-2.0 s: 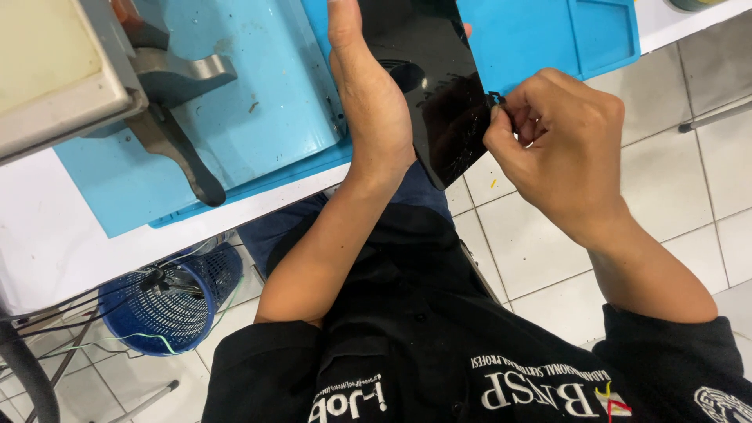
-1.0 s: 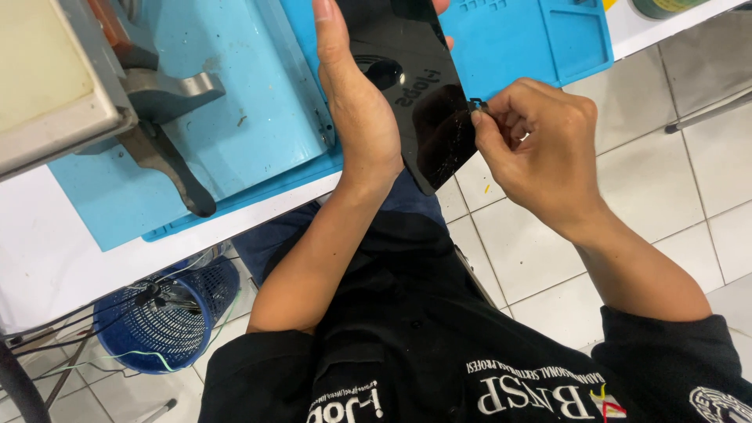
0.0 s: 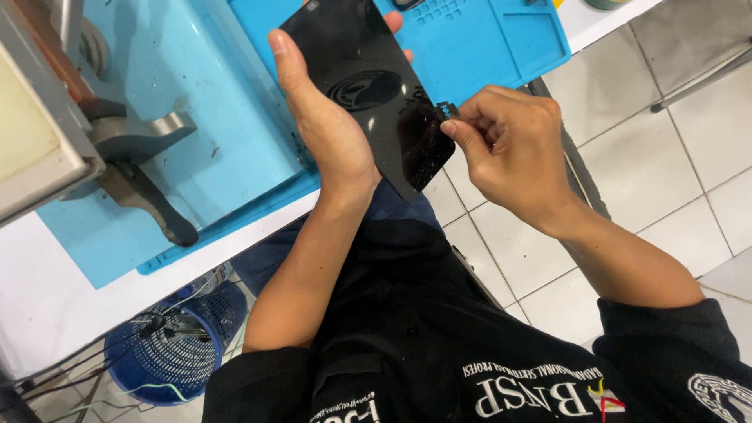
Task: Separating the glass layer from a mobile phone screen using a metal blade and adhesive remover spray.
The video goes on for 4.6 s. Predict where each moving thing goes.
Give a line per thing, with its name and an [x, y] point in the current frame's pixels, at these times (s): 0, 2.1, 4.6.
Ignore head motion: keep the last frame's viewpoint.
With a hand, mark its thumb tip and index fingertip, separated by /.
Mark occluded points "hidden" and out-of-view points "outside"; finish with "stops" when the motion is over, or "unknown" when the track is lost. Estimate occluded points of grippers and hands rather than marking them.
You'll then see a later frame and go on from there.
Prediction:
green spray can: [609, 4] [652, 137] outside
left hand: [273, 41]/[355, 5] [268, 19]/[352, 23] [247, 9]/outside
right hand: [444, 120]/[467, 138] [561, 215]/[596, 123] [649, 103]/[662, 73]

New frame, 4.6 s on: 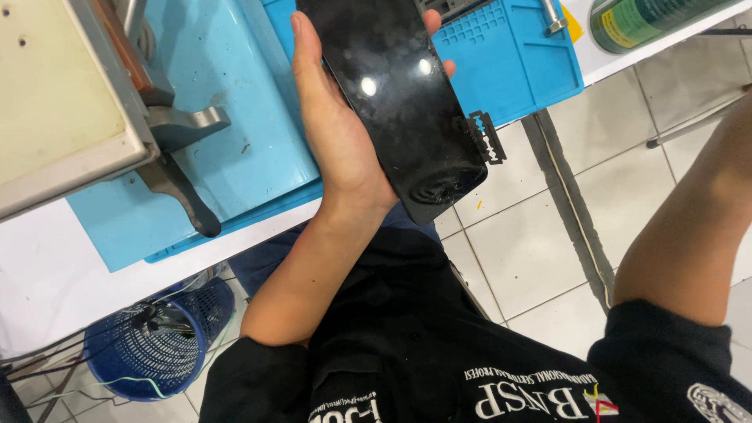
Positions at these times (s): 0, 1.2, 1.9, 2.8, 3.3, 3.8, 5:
black smartphone: [394, 94] [413, 115] [423, 122] [416, 121] [382, 82] stops
metal razor blade: [486, 139] [488, 139] [495, 147] [486, 145] [455, 93] stops
left hand: [299, 18]/[397, 1] [323, 64]/[435, 38] [340, 86]/[457, 54] [340, 88]/[448, 54] [292, 68]/[360, 42] [289, 64]/[396, 39] [300, 63]/[349, 30]
right hand: [658, 141]/[671, 115] [475, 155]/[491, 164] [481, 160]/[502, 172] [478, 146]/[491, 162] [444, 106]/[458, 103] [457, 98]/[469, 107] [450, 92]/[460, 100]

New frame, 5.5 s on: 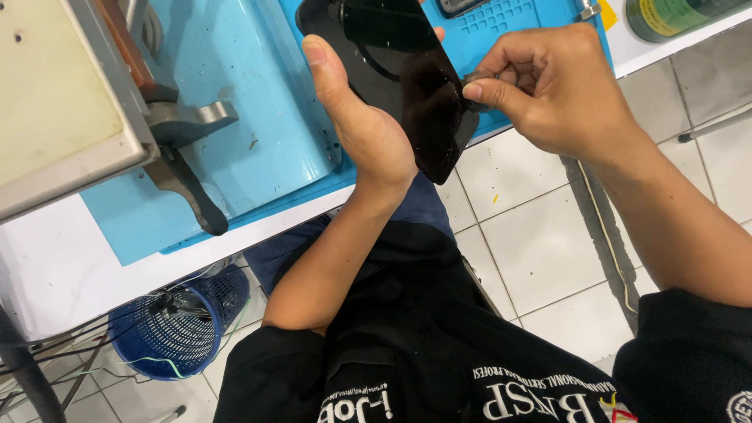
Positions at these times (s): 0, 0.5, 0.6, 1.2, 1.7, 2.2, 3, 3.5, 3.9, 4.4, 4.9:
left hand: [311, 43]/[417, 23] [309, 47]/[387, 10] [310, 47]/[399, 14] [303, 52]/[314, 1] [313, 53]/[296, 1] [306, 51]/[336, 13] [310, 52]/[294, 2] stops
right hand: [464, 87]/[480, 92] [472, 95]/[493, 97] [469, 97]/[494, 99] [464, 93]/[490, 104] [465, 91]/[497, 102] [467, 94]/[490, 99] [464, 93]/[480, 94] stops

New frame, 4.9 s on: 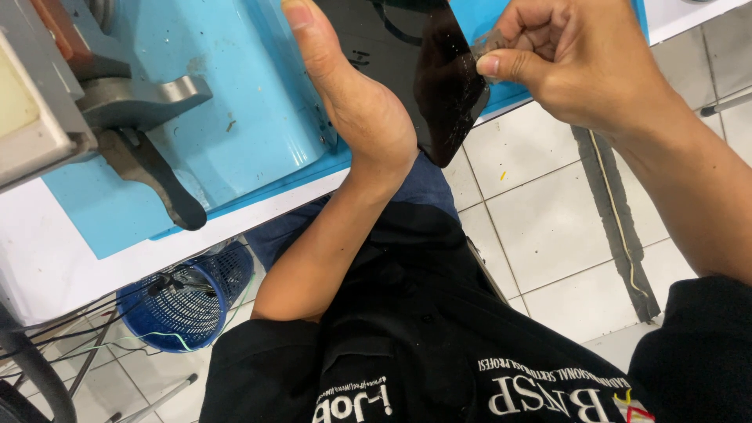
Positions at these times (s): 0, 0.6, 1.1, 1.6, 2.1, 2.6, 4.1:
right hand: [474, 64]/[492, 64] [474, 63]/[500, 68] [473, 64]/[495, 67] [475, 65]/[501, 68] [477, 64]/[506, 67] [475, 61]/[514, 75] [469, 60]/[489, 53]

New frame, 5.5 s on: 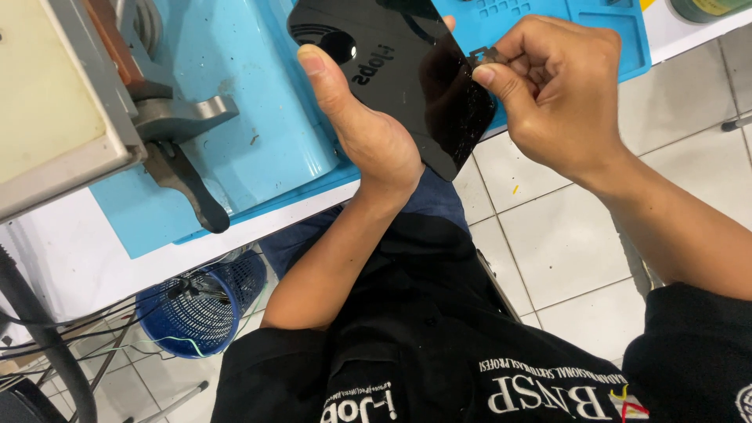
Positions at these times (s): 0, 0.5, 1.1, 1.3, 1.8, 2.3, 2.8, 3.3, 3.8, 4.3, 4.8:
black smartphone: [396, 71] [393, 69] [396, 71] [395, 72] [397, 70] [397, 68] [399, 69] [421, 82] [423, 101] [422, 131] [426, 147]
metal razor blade: [483, 60] [482, 53] [476, 46] [471, 39] [467, 29] [458, 12] outside outside [472, 5] [476, 38] [491, 53]
left hand: [305, 56]/[425, 18] [302, 56]/[415, 12] [306, 60]/[420, 11] [305, 60]/[416, 5] [304, 65]/outside [304, 66]/outside [302, 66]/outside [334, 93]/[378, 32] [343, 121]/[384, 67] [360, 165]/[447, 20] [359, 189]/[440, 43]
right hand: [475, 63]/[500, 78] [468, 65]/[488, 70] [466, 50]/[490, 66] [462, 44]/[491, 62] [459, 34]/[487, 55] [449, 16]/[478, 41] outside/[471, 16] outside [465, 9]/[498, 45] [470, 32]/[495, 68] [474, 52]/[504, 69]

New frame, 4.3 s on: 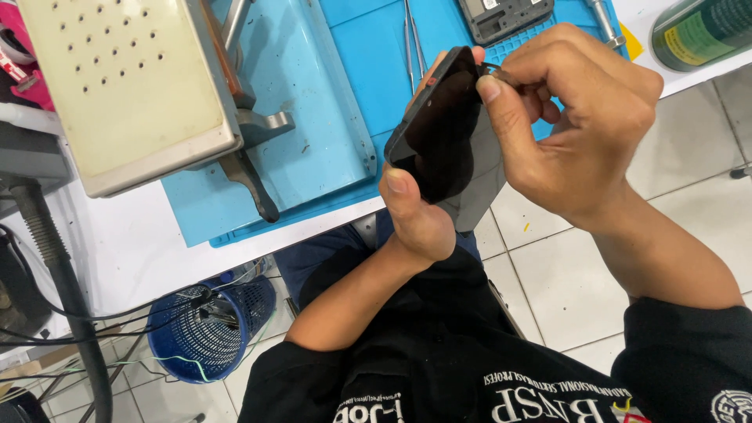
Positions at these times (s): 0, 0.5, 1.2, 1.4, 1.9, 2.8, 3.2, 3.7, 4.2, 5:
black smartphone: [449, 141] [452, 153] [454, 167] [453, 167] [456, 174] [457, 179] [458, 181] stops
metal razor blade: [493, 72] [505, 82] [514, 90] [513, 92] [512, 101] [518, 99] [525, 108] [527, 109] stops
left hand: [399, 164]/[470, 58] [398, 183]/[464, 75] [391, 184]/[428, 138] [387, 187]/[428, 147] [391, 190]/[487, 105] [385, 187]/[470, 104] [390, 189]/[479, 108] [387, 195]/[480, 112] [388, 200]/[492, 122] [388, 198]/[490, 117]
right hand: [488, 67]/[508, 94] [492, 81]/[515, 96] [500, 97]/[520, 108] [499, 98]/[519, 110] [501, 102]/[515, 113] [501, 107]/[516, 119] [512, 109]/[525, 120] [515, 112]/[526, 125] [516, 119]/[527, 128] [518, 119]/[528, 127]

